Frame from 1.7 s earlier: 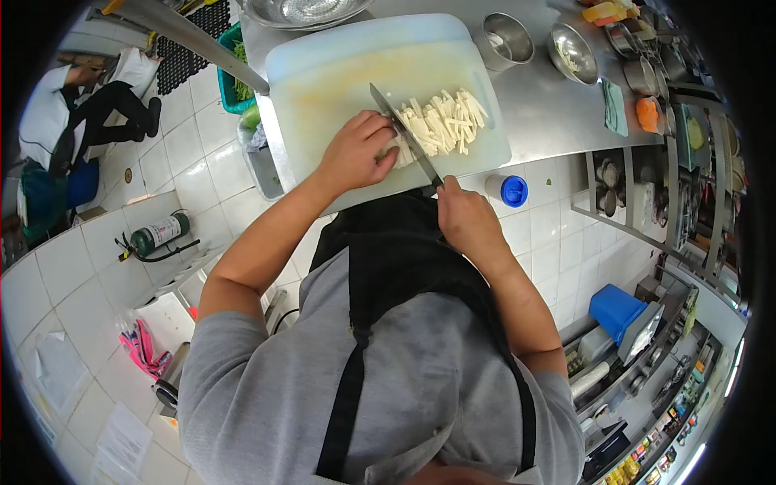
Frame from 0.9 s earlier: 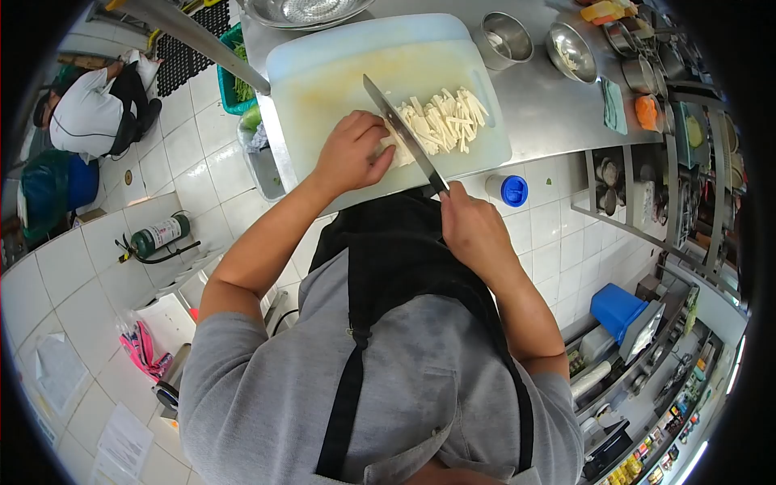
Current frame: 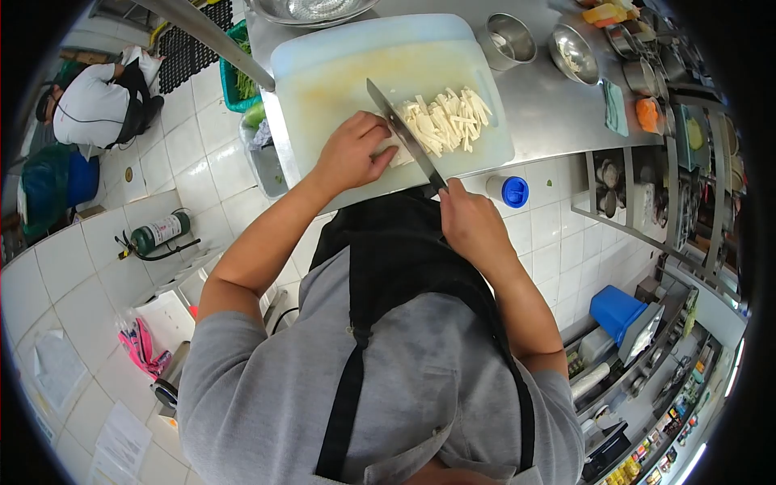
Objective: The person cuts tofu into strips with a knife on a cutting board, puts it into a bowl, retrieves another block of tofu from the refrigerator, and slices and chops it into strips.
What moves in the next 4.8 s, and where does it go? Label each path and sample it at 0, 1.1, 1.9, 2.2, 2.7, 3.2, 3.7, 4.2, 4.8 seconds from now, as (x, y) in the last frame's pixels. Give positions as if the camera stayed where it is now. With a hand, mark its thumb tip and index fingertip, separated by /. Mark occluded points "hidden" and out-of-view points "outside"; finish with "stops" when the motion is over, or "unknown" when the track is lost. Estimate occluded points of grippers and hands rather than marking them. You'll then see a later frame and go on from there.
steel cleaver: (409, 138) (406, 145) (406, 159) (404, 162) (400, 170) (398, 177) (454, 147) (462, 156) (484, 172)
pile of tofu strips: (444, 122) (444, 122) (444, 122) (444, 122) (444, 122) (444, 122) (444, 122) (444, 122) (478, 144)
left hand: (390, 148)/(386, 137) (386, 155)/(385, 144) (385, 165)/(385, 153) (381, 167)/(382, 156) (381, 175)/(379, 166) (377, 179)/(376, 173) (358, 155)/(352, 144) (307, 145)/(306, 137) (453, 207)/(476, 184)
right hand: (441, 193)/(452, 197) (443, 202)/(452, 205) (442, 211)/(449, 211) (439, 213)/(446, 213) (437, 222)/(446, 224) (435, 229)/(444, 230) (491, 203)/(501, 210) (508, 191)/(511, 189) (515, 190)/(524, 180)

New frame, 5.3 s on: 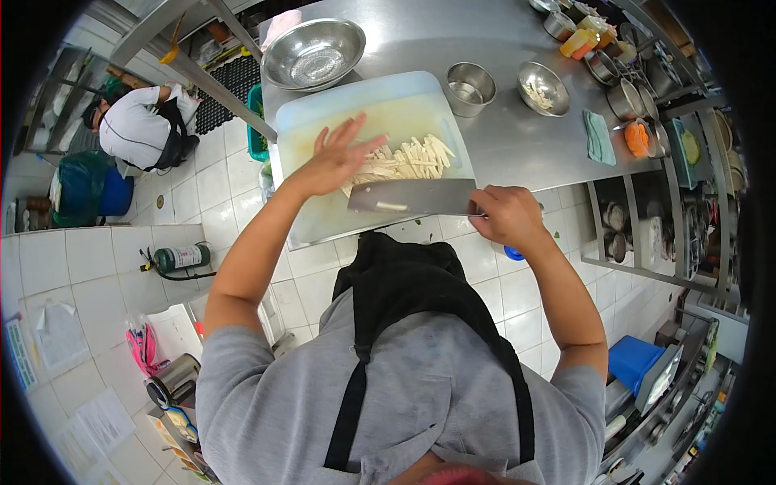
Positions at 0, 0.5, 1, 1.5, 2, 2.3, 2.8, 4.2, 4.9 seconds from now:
steel cleaver: (422, 196) (437, 180) (475, 186) (452, 173) (452, 183) (414, 201) (404, 223) (503, 127) (555, 111)
pile of tofu strips: (403, 161) (403, 161) (403, 161) (403, 161) (400, 168) (388, 166) (374, 165) (496, 77) (488, 80)
left hand: (367, 159)/(384, 141) (442, 217)/(448, 179) (378, 183)/(353, 155) (386, 169)/(345, 154) (394, 171)/(349, 155) (402, 173)/(355, 152) unknown
right hand: (472, 217)/(478, 205) (457, 217)/(452, 210) (497, 226)/(491, 220) (474, 216)/(477, 203) (465, 206)/(468, 214) (422, 217)/(423, 224) (402, 223)/(406, 231) (504, 126)/(506, 133) (574, 118)/(574, 124)

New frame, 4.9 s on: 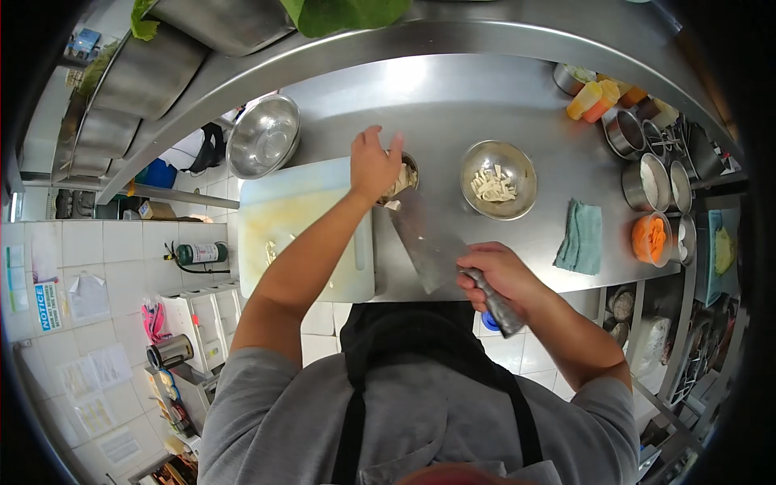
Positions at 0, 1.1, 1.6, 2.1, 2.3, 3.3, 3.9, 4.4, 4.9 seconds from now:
steel cleaver: (434, 245) (458, 229) (455, 232) (383, 258) (362, 268) (327, 261) (424, 244) (390, 273) (315, 253)
left hand: (401, 136)/(378, 125) (387, 193)/(380, 169) (336, 182)/(335, 160) (274, 246)/(259, 231) (286, 252)/(272, 230) (304, 233)/(300, 214) (413, 163)/(415, 157) (290, 152)/(292, 141) (272, 247)/(273, 244)
right hand: (460, 256)/(464, 261) (484, 250)/(489, 255) (479, 264)/(482, 266) (388, 291)/(388, 294) (354, 299)/(357, 302) (301, 291)/(306, 298) (423, 277)/(426, 283) (385, 304)/(390, 292) (338, 310)/(346, 300)

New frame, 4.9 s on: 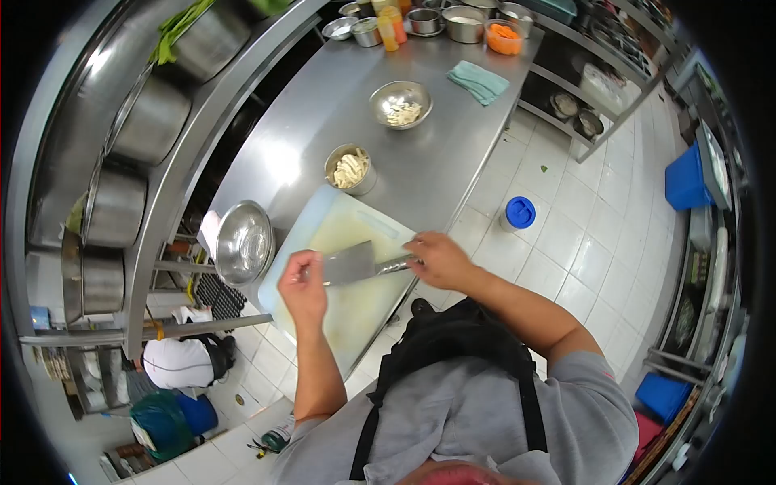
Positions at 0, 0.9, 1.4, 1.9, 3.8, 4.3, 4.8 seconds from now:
left hand: (315, 253)/(314, 253) (491, 252)/(485, 256) (602, 179)/(595, 178) (634, 144)/(627, 143) (638, 42)/(635, 42) (629, 40)/(628, 42) (643, 25)/(642, 26)
right hand: (411, 260)/(408, 246) (660, 283)/(659, 290) (613, 363)/(612, 365) (664, 258)/(664, 263) (687, 118)/(687, 118) (678, 56)/(679, 58) unknown

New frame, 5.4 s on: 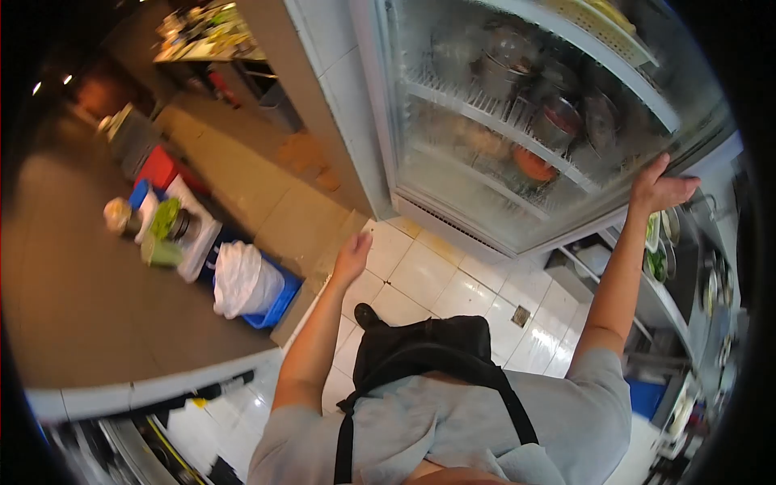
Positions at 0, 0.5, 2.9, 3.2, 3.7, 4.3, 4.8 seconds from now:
glass refrigerator door: (527, 121) (536, 136) hidden (619, 343) (586, 362) (507, 390) (485, 398)
left hand: (370, 233)/(368, 229) (370, 65)/(387, 77) unknown
right hand: (656, 144)/(697, 179) (531, 242)/(563, 218) unknown

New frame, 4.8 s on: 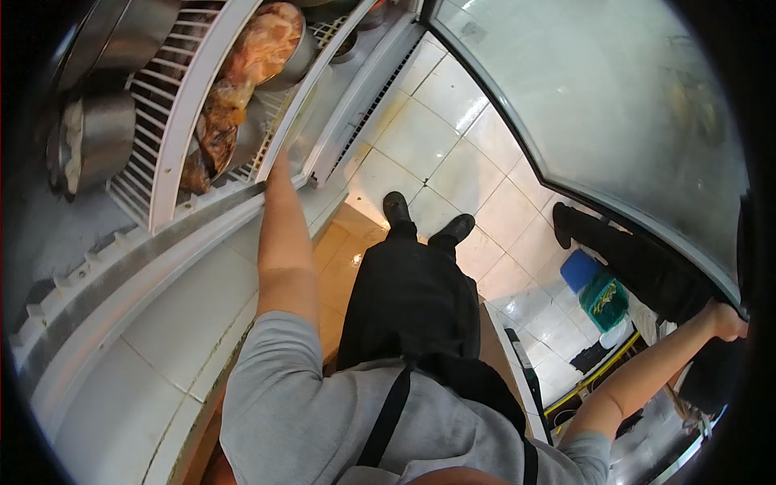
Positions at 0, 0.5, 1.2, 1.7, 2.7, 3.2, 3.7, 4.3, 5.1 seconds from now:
glass refrigerator door: (612, 121) (683, 122) (697, 116) hidden outside outside outside hidden hidden
block of tofu: hidden hidden hidden (330, 166) (407, 277) (504, 76) (646, 15) hidden hidden
left hand: (264, 131)/(272, 126) (283, 105)/(289, 107) (273, 114)/(271, 122) (336, 157)/(310, 164) (418, 283)/(399, 271) (512, 90)/(499, 68) unknown

